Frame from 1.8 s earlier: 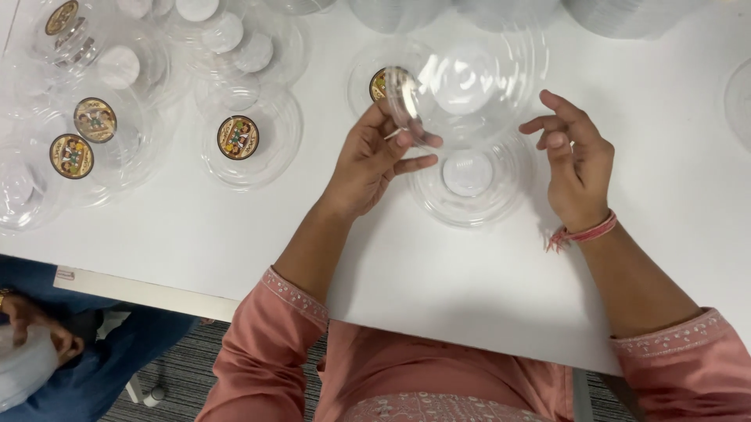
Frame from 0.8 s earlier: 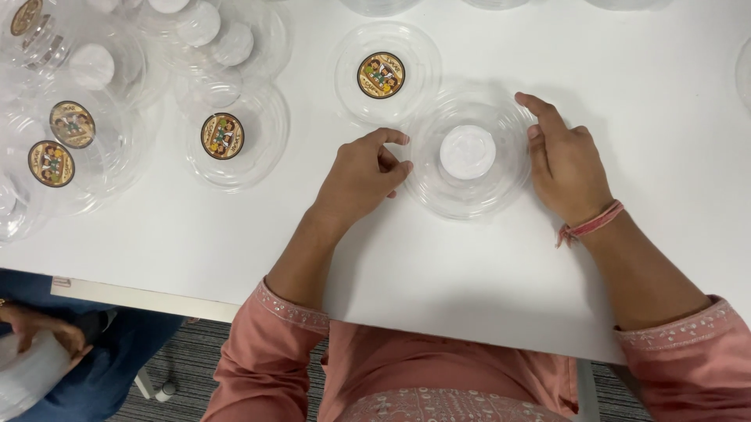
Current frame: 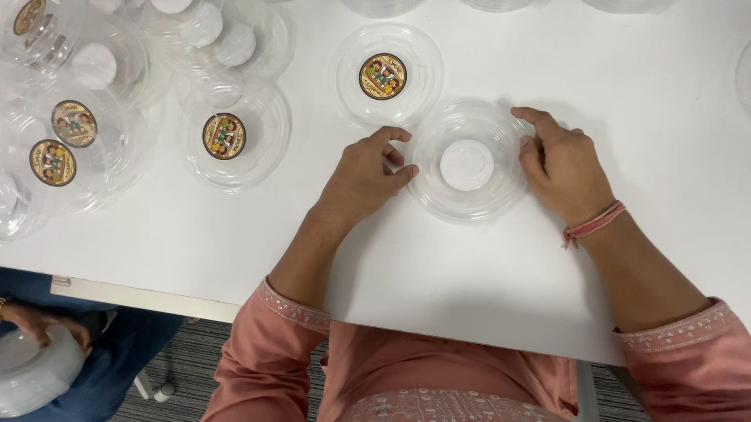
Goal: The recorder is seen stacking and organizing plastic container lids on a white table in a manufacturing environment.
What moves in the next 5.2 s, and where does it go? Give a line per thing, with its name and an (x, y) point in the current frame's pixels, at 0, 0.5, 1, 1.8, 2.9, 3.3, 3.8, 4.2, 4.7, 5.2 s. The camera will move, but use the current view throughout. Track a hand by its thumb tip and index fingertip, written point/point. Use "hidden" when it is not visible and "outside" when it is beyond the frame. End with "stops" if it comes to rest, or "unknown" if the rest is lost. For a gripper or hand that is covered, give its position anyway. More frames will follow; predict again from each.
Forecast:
stack of clear plastic lids: (467, 166) (467, 166) (473, 165) (456, 121) (519, 113) (515, 119) (493, 141) stops
clear lid with round sticker: (467, 164) (468, 165) (474, 161) (455, 121) (519, 113) (515, 119) (492, 138) (492, 138) hidden hidden
clear lid with round sticker: (383, 76) (383, 76) (383, 76) (383, 76) (383, 76) (373, 73) (455, 76) (498, 96) (488, 121) (497, 135)
left hand: (416, 170)/(406, 140) (426, 171)/(409, 140) (444, 171)/(421, 115) (442, 153)/(405, 101) (403, 145)/(390, 100) (381, 127)/(373, 119) (376, 115)/(399, 116) (445, 160)/(445, 160) (448, 169)/(436, 180) (446, 165)/(423, 143)
right hand: (527, 143)/(516, 115) (525, 130)/(514, 116) (531, 121)/(521, 113) (480, 173)/(493, 120) (542, 140)/(552, 109) (539, 146)/(586, 97) (534, 133)/(560, 83) (577, 109)/(574, 84) (552, 139)/(565, 89) (564, 152)/(567, 98)

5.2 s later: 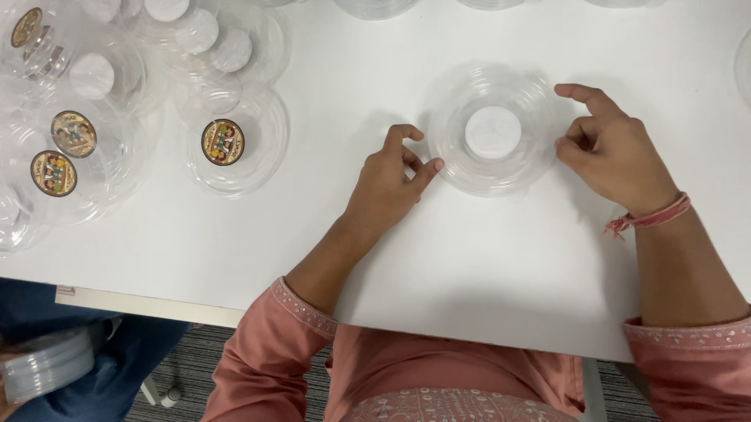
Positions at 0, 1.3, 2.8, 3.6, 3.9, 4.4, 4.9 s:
stack of clear plastic lids: (492, 140) (480, 132) (476, 190) (440, 194) (447, 184) stops
clear lid with round sticker: (493, 132) (480, 132) (478, 175) (445, 190) (457, 174) (438, 183) hidden
clear lid with round sticker: (223, 142) (223, 142) (223, 142) (223, 142) (223, 142) (213, 173) (416, 188)
left hand: (442, 164)/(419, 141) (440, 158)/(406, 109) (443, 204)/(438, 171) (427, 156)/(403, 138) (364, 132)/(338, 105) (264, 195)/(254, 193) (334, 254)/(349, 247)
right hand: (561, 149)/(563, 94) (487, 164)/(536, 86) (522, 209)/(528, 173) (479, 164)/(485, 132) (486, 148)/(495, 121) (471, 150)/(487, 110) (527, 185)/(513, 134)

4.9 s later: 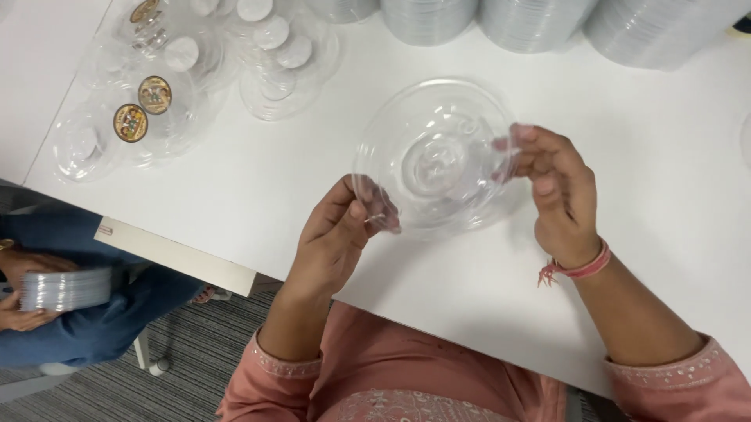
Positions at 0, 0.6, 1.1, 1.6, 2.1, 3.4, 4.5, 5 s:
stack of clear plastic lids: (458, 178) (458, 178) (458, 178) (458, 178) (458, 178) (489, 157) (482, 161) (486, 164)
clear lid with round sticker: (437, 159) (480, 159) (490, 163) (480, 166) (486, 165) (496, 164) (486, 168) (492, 171)
left hand: (357, 200)/(370, 199) (440, 116)/(445, 106) (454, 137)/(452, 105) (436, 113)/(440, 88) (439, 228)/(464, 101) (451, 219)/(470, 101) (449, 235)/(484, 135) (463, 236)/(487, 146)
right hand: (532, 172)/(527, 129) (531, 190)/(551, 134) (528, 216)/(567, 171) (496, 236)/(496, 204) (488, 240)/(484, 212) (473, 224)/(488, 209) (505, 245)/(489, 214) (495, 245)/(493, 180)

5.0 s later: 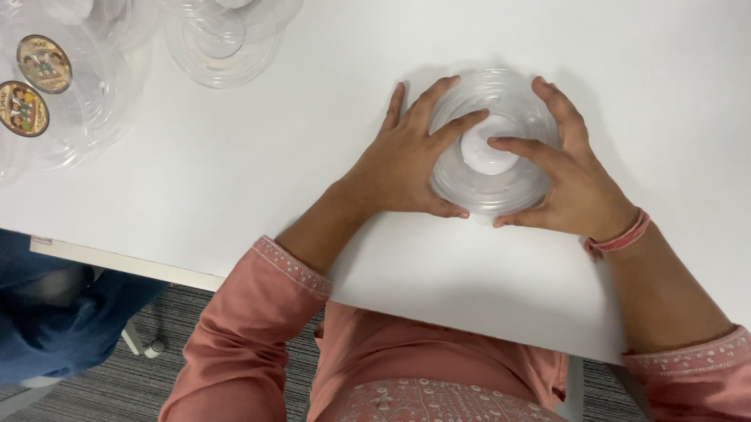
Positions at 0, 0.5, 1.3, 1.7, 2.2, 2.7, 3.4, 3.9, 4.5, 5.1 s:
stack of clear plastic lids: (490, 145) (495, 144) (481, 146) (455, 160) stops
clear lid with round sticker: (490, 144) (494, 143) (481, 143) (463, 155) (463, 155) (463, 155) hidden hidden hidden hidden
clear lid with white centre: hidden hidden hidden outside (259, 3) (329, 11) (463, 140) (474, 118) (448, 171) (464, 132)
clear lid with white centre: hidden hidden hidden outside (265, 8) (337, 14) (548, 55) stops
left hand: (461, 223)/(486, 114) (474, 225)/(485, 113) (444, 149)/(460, 89) (254, 51)/(220, 11) (290, 72)/(261, 58) (328, 91)/(308, 67) (423, 134)/(414, 123) (394, 114)/(411, 72) (409, 132)/(412, 57) (409, 115)/(404, 45)
right hand: (496, 228)/(493, 155) (491, 229)/(488, 157) (483, 225)/(478, 152) (467, 218)/(462, 157) (472, 211)/(456, 160) (476, 205)/(463, 154) (514, 159)/(545, 113) (525, 155)/(549, 124) (513, 175)/(524, 171) (466, 203)/(483, 215)

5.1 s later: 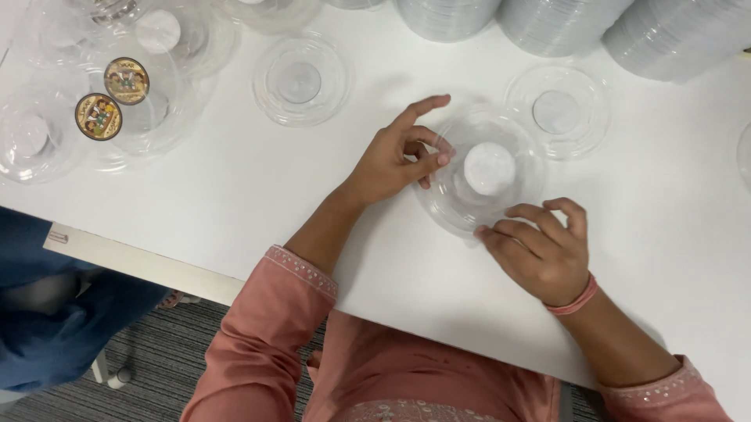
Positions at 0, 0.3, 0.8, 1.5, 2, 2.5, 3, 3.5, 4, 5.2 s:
clear lid with white centre: (489, 169) (482, 177) (483, 189) (485, 187) (485, 182) (484, 181) (484, 181) (484, 181) hidden hidden
clear lid with white centre: (555, 111) (555, 111) (555, 111) (555, 111) (555, 111) (595, 117) (532, 177) (516, 181) (500, 177) (495, 179)
left hand: (443, 151)/(441, 96) (440, 143)/(453, 114) (451, 149)/(458, 117) (455, 168)/(471, 129) (465, 220)/(483, 156) (470, 217)/(481, 152) (466, 225)/(475, 152) (458, 242)/(471, 134) (457, 243)/(465, 120) (445, 253)/(485, 132)
right hand: (484, 234)/(500, 245) (498, 242)/(505, 236) (488, 257)/(492, 252) (494, 254)/(486, 230) (527, 207)/(522, 184) (572, 159)/(584, 144) (524, 253)/(520, 200) (523, 249)/(505, 202) (510, 263)/(498, 218) (481, 252)/(477, 219)

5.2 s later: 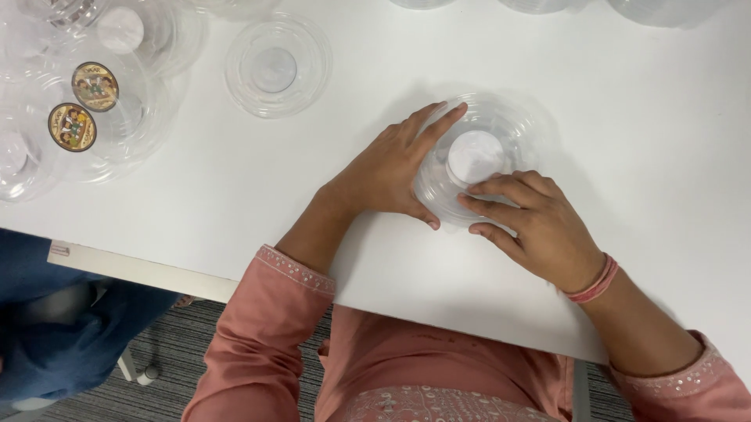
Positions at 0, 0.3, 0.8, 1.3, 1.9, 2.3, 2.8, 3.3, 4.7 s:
stack of clear plastic lids: (473, 162) (477, 162) (480, 162) (473, 155) (464, 137) (461, 138) (459, 141) (458, 152) (458, 152)
clear lid with white centre: (475, 157) (480, 160) (482, 160) (472, 154) (463, 136) (460, 137) (457, 140) (456, 147) hidden
clear lid with white centre: (273, 69) (273, 69) (273, 69) (273, 69) (273, 69) (273, 69) (273, 69) (280, 73) (487, 136)
left hand: (433, 239)/(460, 107) (438, 233)/(457, 99) (438, 231)/(458, 99) (433, 232)/(450, 97) (437, 214)/(432, 80) (440, 215)/(434, 83) (436, 217)/(432, 85) (336, 108)/(316, 74) (422, 155)/(394, 93)
right hand: (469, 234)/(461, 201) (460, 235)/(456, 203) (437, 229)/(469, 207) (471, 227)/(481, 206) (482, 206)/(501, 150) (487, 204)/(502, 157) (490, 204)/(496, 158) (483, 213)/(479, 179) (544, 177)/(575, 145)

